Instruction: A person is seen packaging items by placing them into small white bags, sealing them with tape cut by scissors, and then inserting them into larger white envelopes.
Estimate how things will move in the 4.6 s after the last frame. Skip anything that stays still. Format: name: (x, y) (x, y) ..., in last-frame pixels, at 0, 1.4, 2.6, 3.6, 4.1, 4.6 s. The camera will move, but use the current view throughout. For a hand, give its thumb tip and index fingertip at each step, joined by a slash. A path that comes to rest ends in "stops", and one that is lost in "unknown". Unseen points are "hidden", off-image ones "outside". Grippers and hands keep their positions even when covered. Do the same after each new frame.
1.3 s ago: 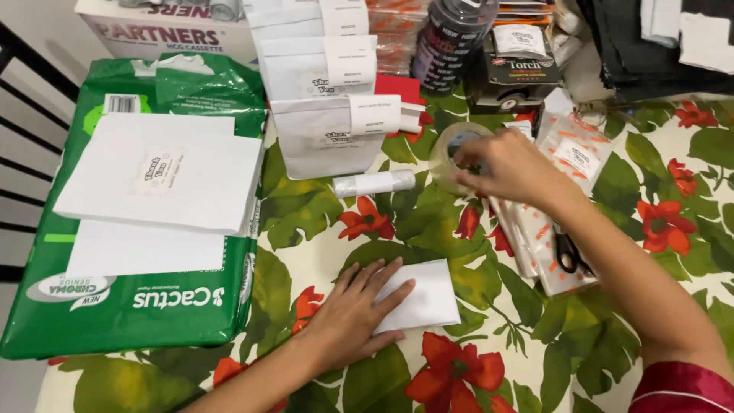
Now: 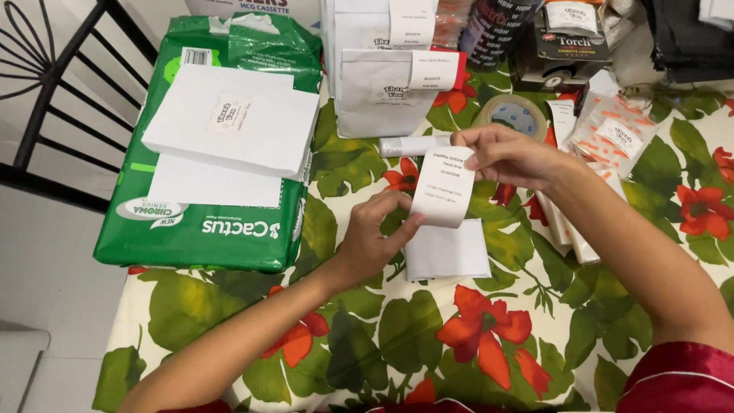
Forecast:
small folded white paper bag: (447, 250) (447, 250) (447, 250) (471, 253) (476, 222) (510, 221)
curled white printed label: (443, 186) (451, 172) stops
thank-you sticker: hidden hidden (584, 9) (524, 200) (491, 232) (501, 219)
left hand: (424, 216)/(414, 218) (393, 200)/(388, 174) (393, 200)/(396, 173) (447, 311)/(445, 237) (446, 247)/(447, 194) (456, 244)/(464, 199)
right hand: (469, 161)/(460, 166) (538, 116)/(533, 114) (577, 31)/(575, 20) (506, 200)/(499, 198) (466, 237)/(466, 230) (510, 161)/(507, 133)

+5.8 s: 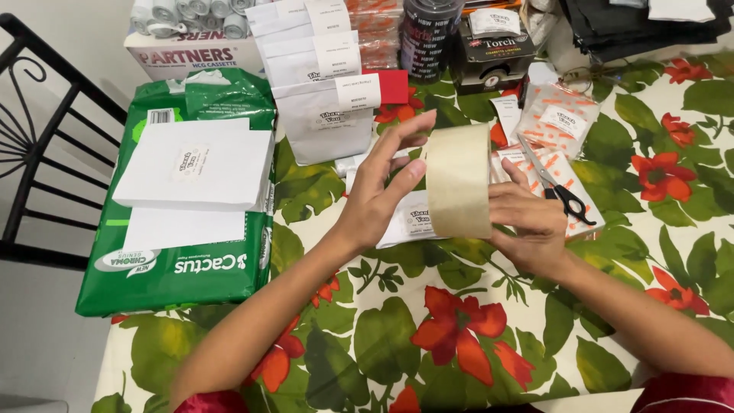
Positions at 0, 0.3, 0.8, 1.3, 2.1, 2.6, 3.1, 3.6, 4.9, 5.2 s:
clear packing tape roll: (459, 181) (461, 181) (464, 189) (484, 211) (478, 191) (464, 172) (448, 184) (453, 173) (470, 165) (471, 163)
left hand: (421, 164)/(430, 112) (414, 163)/(434, 125) (432, 186)/(435, 121) (445, 207)/(466, 161) (435, 180)/(453, 167) (418, 172)/(436, 150) (431, 158)/(433, 125) (433, 158)/(406, 167) (489, 109)/(488, 106) (481, 107)/(479, 103)
right hand: (469, 229)/(477, 222) (471, 238)/(479, 214) (473, 233)/(480, 234) (509, 229)/(503, 250) (539, 188)/(524, 131) (516, 151)/(511, 142) (462, 160)/(464, 154) (483, 114)/(499, 119) (484, 101)/(491, 106) (499, 117)/(525, 36)

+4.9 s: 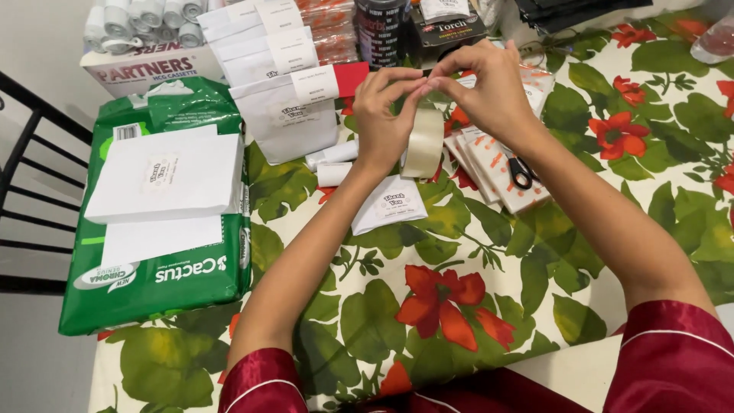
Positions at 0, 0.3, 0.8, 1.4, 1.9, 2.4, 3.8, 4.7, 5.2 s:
black-handled scissors: (517, 168) (517, 168) (516, 162) (532, 154) (479, 76) (473, 76) (482, 78) (483, 63) (483, 83)
left hand: (431, 86)/(429, 84) (426, 86)/(423, 83) (410, 69)/(413, 72) (406, 69)/(413, 68) (408, 65)/(417, 68) (406, 64)/(416, 70) (403, 72)/(416, 69) (417, 78)/(396, 53) (413, 73)/(395, 47)
right hand: (428, 80)/(434, 84) (439, 92)/(451, 12) (527, 186)/(537, 176) (538, 184)/(546, 162) (518, 108)/(495, 70) (511, 100)/(487, 72) (520, 93)/(496, 73) (514, 86)/(498, 57) (523, 101)/(492, 75)

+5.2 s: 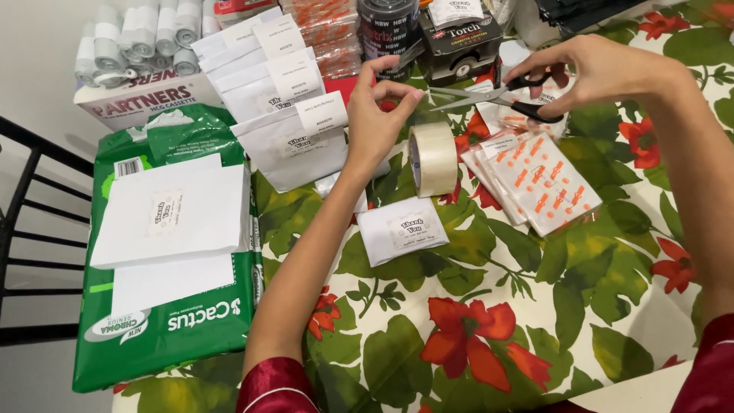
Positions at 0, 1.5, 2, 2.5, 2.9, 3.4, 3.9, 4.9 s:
clear packing tape roll: (432, 158) (432, 160) (432, 160) (433, 152) (506, 151) (549, 147) (533, 143) (525, 154)
black-handled scissors: (498, 96) (496, 101) (492, 100) (500, 109) (593, 68) (683, 81) (657, 97) (508, 204)
strip of clear tape: (408, 55) (394, 47) (391, 63) (387, 79) (488, 92) (630, 109) (633, 84) (371, 123)
second strip of clear tape: hidden (420, 87) hidden hidden hidden hidden hidden (406, 184)
left hand: (420, 90)/(399, 63) (408, 82)/(386, 60) (445, 131)/(361, 92) (450, 144)/(367, 83) (508, 166)/(486, 51) (535, 178)/(611, 122) (550, 166)/(617, 108) (385, 183)/(361, 134)
right hand: (542, 113)/(506, 84) (533, 109)/(507, 89) (521, 109)/(498, 90) (529, 119)/(509, 101) (603, 93)/(592, 67) (661, 107)/(680, 76) (631, 122)/(651, 92) (537, 241)/(509, 188)

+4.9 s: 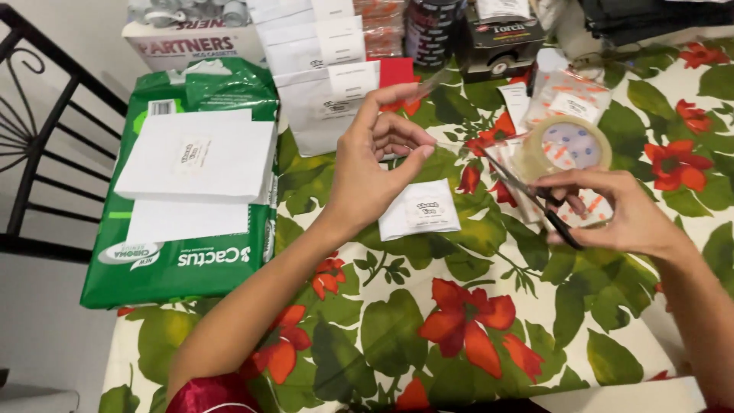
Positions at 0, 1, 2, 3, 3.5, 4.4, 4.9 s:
black-handled scissors: (534, 198) (514, 189) (515, 188) (516, 189) (518, 189) (585, 163) (493, 203)
strip of clear tape: (430, 84) (448, 100) (447, 100) (447, 100) (446, 100) (454, 128) (439, 119)
second strip of clear tape: (452, 149) (450, 179) (447, 179) (446, 179) (444, 179) (449, 187) (449, 158)
left hand: (431, 146)/(418, 94) (429, 177)/(429, 105) (427, 179)/(428, 105) (425, 180)/(427, 107) (424, 182)/(426, 108) (429, 176)/(437, 132) (421, 164)/(427, 124)
right hand: (557, 238)/(538, 184) (573, 215)/(523, 185) (572, 211)/(523, 183) (559, 206)/(525, 183) (559, 205)/(528, 180) (622, 212)/(585, 157) (506, 227)/(515, 210)

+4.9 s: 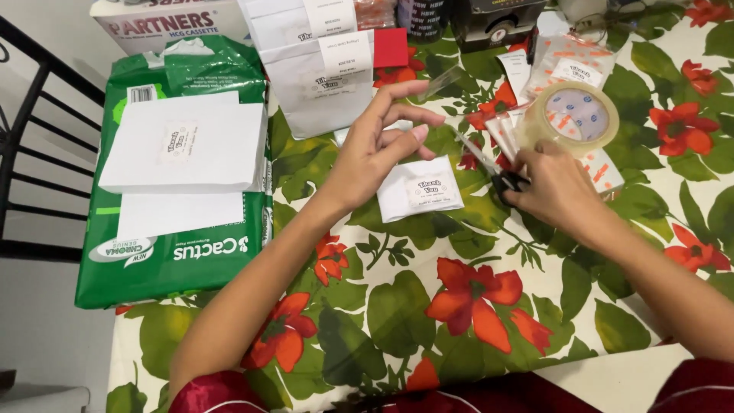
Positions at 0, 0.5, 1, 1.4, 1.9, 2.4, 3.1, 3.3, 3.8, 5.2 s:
black-handled scissors: (495, 172) (471, 169) (472, 175) stops
strip of clear tape: (442, 80) (431, 89) (424, 89) (409, 124) (422, 122) (410, 123) stops
second strip of clear tape: (454, 123) (443, 160) (462, 152) (474, 141) (449, 167) (438, 172) (438, 173) (438, 173) (437, 173) (434, 164)
left hand: (424, 131)/(428, 87) (428, 152)/(419, 101) (432, 166)/(412, 105) (422, 185)/(398, 127) (418, 190)/(412, 132) (413, 189)/(401, 133) stops
right hand: (509, 197)/(519, 178) (489, 197)/(487, 192) (473, 147)/(475, 142) (485, 137)/(485, 139) (457, 166)/(458, 166) (444, 166)/(451, 170) (439, 167)/(454, 168) (437, 171)/(453, 169) (439, 170)/(450, 169) (435, 161)/(438, 160)

